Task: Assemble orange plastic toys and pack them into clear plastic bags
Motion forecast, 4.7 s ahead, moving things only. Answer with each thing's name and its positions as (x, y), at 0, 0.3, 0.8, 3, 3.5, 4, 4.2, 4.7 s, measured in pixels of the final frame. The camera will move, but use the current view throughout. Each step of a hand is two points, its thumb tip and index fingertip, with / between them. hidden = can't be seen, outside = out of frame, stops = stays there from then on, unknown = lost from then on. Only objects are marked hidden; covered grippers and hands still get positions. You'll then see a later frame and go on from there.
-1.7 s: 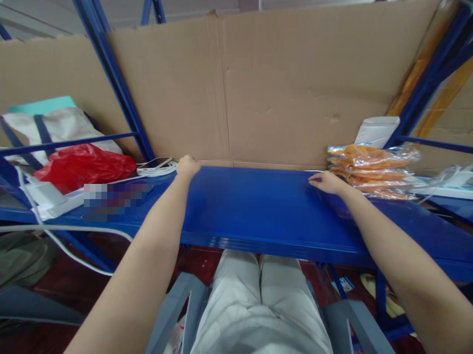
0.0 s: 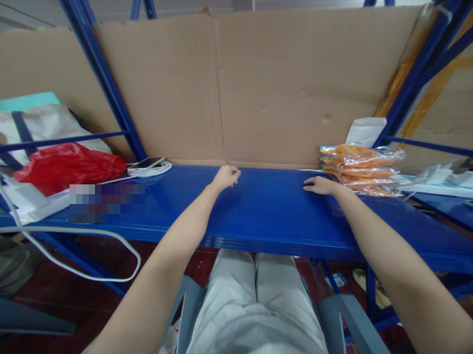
clear plastic bag with colorful header: (358, 153) (358, 153) (361, 154) (355, 156) (322, 166) (292, 176) (283, 178) (275, 181)
bunch of orange plastic toy parts: (353, 153) (353, 153) (358, 152) (350, 156) (320, 166) (292, 177) (283, 178) (275, 182)
right hand: (304, 187)/(300, 184) (306, 181)/(302, 179) (332, 160)/(336, 148) (357, 161)/(371, 160) unknown

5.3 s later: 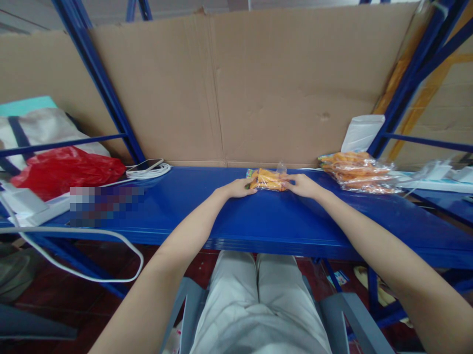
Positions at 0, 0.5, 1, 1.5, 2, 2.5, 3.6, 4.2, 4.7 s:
left hand: (257, 191)/(256, 182) (258, 192)/(256, 183) (259, 192)/(256, 182) (258, 193)/(255, 182) (258, 193)/(256, 182) (253, 191)/(254, 190) (274, 186)/(273, 188) (251, 182)/(258, 184) (258, 180)/(263, 179)
right hand: (283, 183)/(276, 182) (292, 176)/(286, 178) (296, 174)/(296, 172) (296, 176)/(297, 179) (307, 174)/(308, 163) (294, 186)/(292, 186) (271, 187)/(265, 188) (274, 185)/(267, 182) (278, 174)/(273, 172)

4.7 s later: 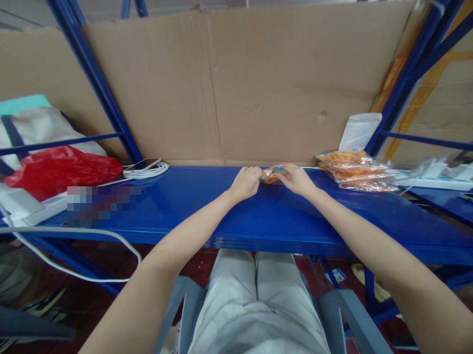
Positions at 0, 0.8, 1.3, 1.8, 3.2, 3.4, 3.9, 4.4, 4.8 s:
clear plastic bag with colorful header: (271, 175) (270, 173) (275, 168) (276, 154) (282, 154) (283, 156) (283, 161) (285, 155) (285, 155)
bunch of orange plastic toy parts: (271, 177) (270, 174) (276, 171) (275, 161) (280, 164) stops
left hand: (255, 179)/(261, 178) (254, 179)/(258, 178) (256, 170)/(260, 172) (260, 149)/(262, 149) (266, 154)/(269, 151) (265, 158)/(269, 156) (268, 168)/(269, 169) (269, 160)/(269, 159) (271, 161)/(271, 158)
right hand: (275, 173)/(271, 171) (282, 168)/(278, 170) (286, 162)/(289, 167) (283, 141)/(289, 141) (287, 152)/(286, 154) (289, 157)/(286, 157) (291, 161)/(287, 161) (291, 151)/(288, 155) (288, 150)/(287, 155)

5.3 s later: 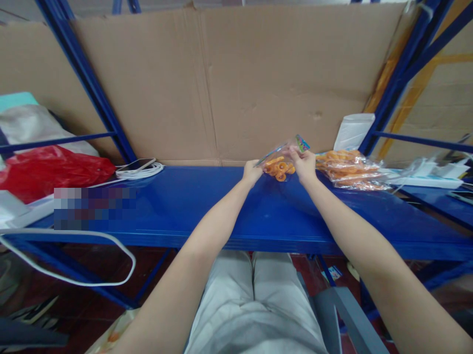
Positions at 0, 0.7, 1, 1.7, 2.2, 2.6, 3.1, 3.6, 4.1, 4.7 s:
clear plastic bag with colorful header: (281, 154) (287, 144) (283, 139) (251, 157) (257, 152) (259, 163) (252, 176) (240, 172) (247, 164) (237, 170)
left hand: (266, 163)/(267, 165) (266, 148)/(264, 149) (258, 144)/(259, 143) (229, 144)/(237, 146) (227, 146)/(235, 150) (229, 150)/(238, 155) (232, 174)/(233, 167) (216, 169)/(218, 165) (256, 180)/(251, 164) (250, 182)/(241, 172)
right hand: (288, 145)/(285, 148) (294, 141)/(290, 146) (295, 136)/(291, 138) (275, 152)/(275, 153) (286, 151)/(285, 151) (290, 160)/(285, 157) (285, 166)/(278, 163) (272, 170)/(264, 164) (274, 170)/(266, 154) (269, 177)/(256, 159)

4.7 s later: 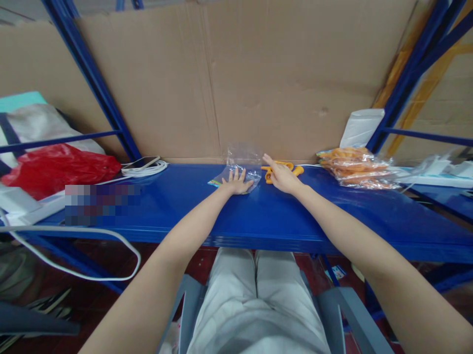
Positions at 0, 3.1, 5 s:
clear plastic bag with colorful header: (241, 168) (172, 171) (172, 171)
clear bag filled with orange toy parts: (349, 155) (343, 144) (267, 150)
left hand: (254, 180)/(244, 169) (236, 174)/(238, 170) (222, 153)/(227, 163)
right hand: (273, 175)/(260, 157) (350, 151)/(350, 143) (284, 150)/(277, 146)

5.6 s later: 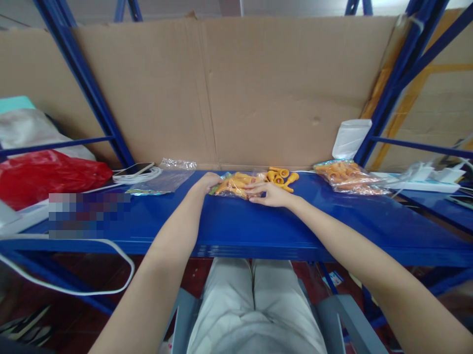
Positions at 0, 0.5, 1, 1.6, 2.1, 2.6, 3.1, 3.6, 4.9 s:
clear bag filled with orange toy parts: (236, 185) (236, 187) (242, 188) (245, 188) (245, 190) (245, 189) (246, 190) (244, 190) (241, 189)
left hand: (226, 184)/(224, 182) (221, 180)/(215, 180) (245, 181)/(244, 180) (249, 182)/(243, 179) (253, 182)/(243, 183) (251, 187)/(244, 186) (250, 185)/(243, 186) (224, 177)/(220, 178) (224, 184)/(228, 181)
right hand: (250, 199)/(243, 198) (257, 188)/(255, 193) (264, 180)/(261, 185) (271, 180)/(270, 181) (275, 178)/(271, 179) (271, 182)/(272, 185) (273, 180)/(276, 186) (274, 173)/(273, 170) (242, 204)/(235, 192)

